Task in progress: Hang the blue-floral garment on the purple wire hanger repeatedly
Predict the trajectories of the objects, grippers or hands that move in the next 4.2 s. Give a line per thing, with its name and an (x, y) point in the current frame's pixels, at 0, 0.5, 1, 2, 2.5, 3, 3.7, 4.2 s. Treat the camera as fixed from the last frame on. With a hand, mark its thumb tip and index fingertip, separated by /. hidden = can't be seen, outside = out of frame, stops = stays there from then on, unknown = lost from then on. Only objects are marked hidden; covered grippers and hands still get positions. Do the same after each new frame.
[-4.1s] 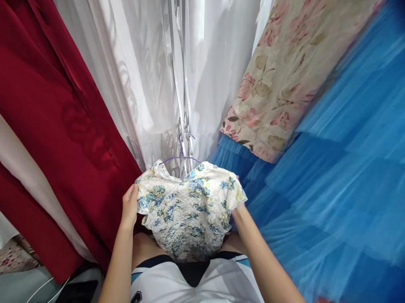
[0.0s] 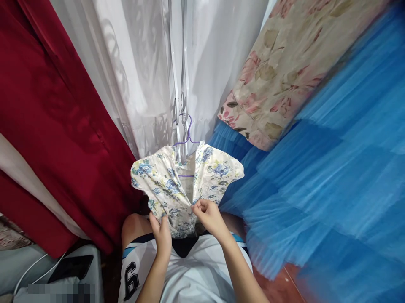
white garment with blue flowers: (184, 192) (188, 190) (186, 186) (189, 185) (193, 188) (197, 190) (196, 219) (207, 245)
left hand: (166, 214)/(159, 206) (190, 212)/(191, 215) (197, 224)/(202, 224) (133, 171)/(137, 173) (144, 158)/(144, 154) unknown
right hand: (192, 208)/(197, 213) (194, 208)/(194, 215) (194, 160)/(193, 164) (193, 196)/(196, 200) (191, 206)/(194, 209) (191, 208)/(193, 209) (199, 208)/(193, 225) (215, 276)/(216, 255)

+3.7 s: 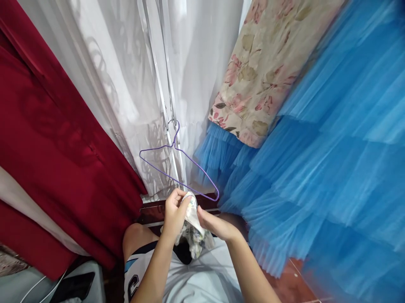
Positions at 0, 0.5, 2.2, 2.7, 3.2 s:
white garment with blue flowers: (192, 223) (204, 248) (192, 203) (186, 192) (189, 198)
left hand: (191, 198)/(188, 199) (195, 237)/(202, 223) (168, 211)/(162, 216) (137, 163)/(139, 163) (152, 152)/(148, 156)
right hand: (194, 212)/(190, 229) (211, 280)/(214, 258) (200, 162)/(198, 167) unknown

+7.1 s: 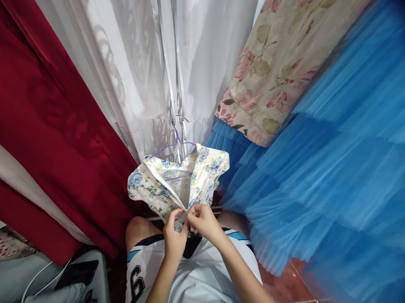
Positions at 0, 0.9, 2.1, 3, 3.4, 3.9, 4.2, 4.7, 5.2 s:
white garment with blue flowers: (180, 189) (174, 189) (184, 199) (212, 204) (188, 190) (180, 184) (181, 186) (185, 190) (191, 188)
purple wire hanger: (180, 157) (180, 157) (180, 157) (180, 157) (180, 157) (180, 157) (172, 150) (172, 146) (179, 144)
left hand: (183, 220)/(181, 213) (173, 203)/(174, 202) (155, 186)/(156, 186) (187, 211)/(186, 213) (166, 194)/(164, 196) (132, 166)/(131, 164) (144, 149)/(147, 143) (155, 145)/(154, 145) (161, 148)/(159, 149)

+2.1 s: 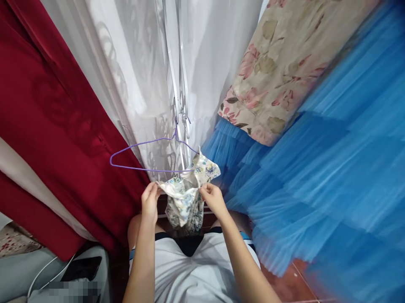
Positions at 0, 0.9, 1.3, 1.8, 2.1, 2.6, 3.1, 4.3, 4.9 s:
white garment with blue flowers: (186, 198) (215, 203) (191, 189) (183, 183) (184, 185) (188, 189) (193, 187) (175, 226) (191, 200)
purple wire hanger: (166, 156) (166, 156) (166, 156) (166, 156) (177, 149) (177, 143) (186, 141) (150, 197) (208, 150)
left hand: (158, 185)/(158, 184) (190, 210)/(188, 212) (169, 193)/(167, 195) (134, 165)/(133, 163) (147, 148)/(150, 142) (157, 144)/(157, 143) (164, 146)/(162, 147) (138, 168)/(142, 169) (224, 146)/(231, 152)
right hand: (199, 191)/(200, 195) (234, 168)/(232, 168) (197, 147)/(196, 153) (199, 151)/(199, 150) (202, 153)/(197, 150) (220, 148)/(219, 155) (223, 140)/(223, 148) (201, 181)/(190, 179) (260, 186)/(239, 181)

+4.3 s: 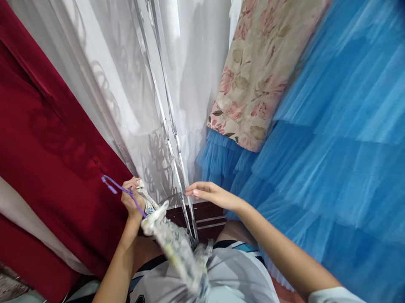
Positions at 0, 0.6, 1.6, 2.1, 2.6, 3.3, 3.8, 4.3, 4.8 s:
white garment with blue flowers: (174, 244) (187, 213) (183, 203) (182, 202) (190, 195) (192, 200) (183, 195) (200, 197) (214, 203)
purple wire hanger: (146, 215) (193, 165) (178, 168) stops
left hand: (133, 186)/(138, 186) (212, 158)/(220, 162) (163, 215)/(165, 210) (162, 226)/(154, 222) (191, 219)/(193, 224) (179, 177)/(180, 169) (130, 167)/(133, 169) (162, 193)/(162, 193) (194, 201)/(197, 206)
right hand: (195, 193)/(185, 192) (252, 192)/(233, 189) (227, 198)/(233, 193) (188, 209)/(189, 218) (187, 203)/(188, 212) (184, 171)/(186, 179) (186, 193)/(190, 200) (205, 205)/(210, 213) (216, 217)/(216, 211)

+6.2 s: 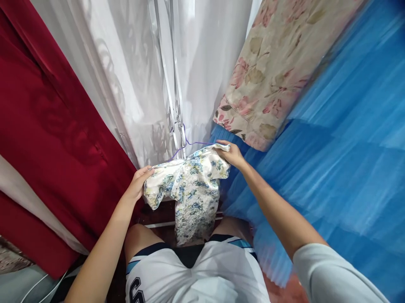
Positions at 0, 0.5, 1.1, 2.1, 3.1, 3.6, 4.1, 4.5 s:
white garment with blue flowers: (192, 187) (191, 190) (189, 195) (209, 201) hidden hidden (177, 201) (180, 195)
purple wire hanger: (188, 151) (188, 151) (189, 155) (202, 162) (186, 163) (181, 164) stops

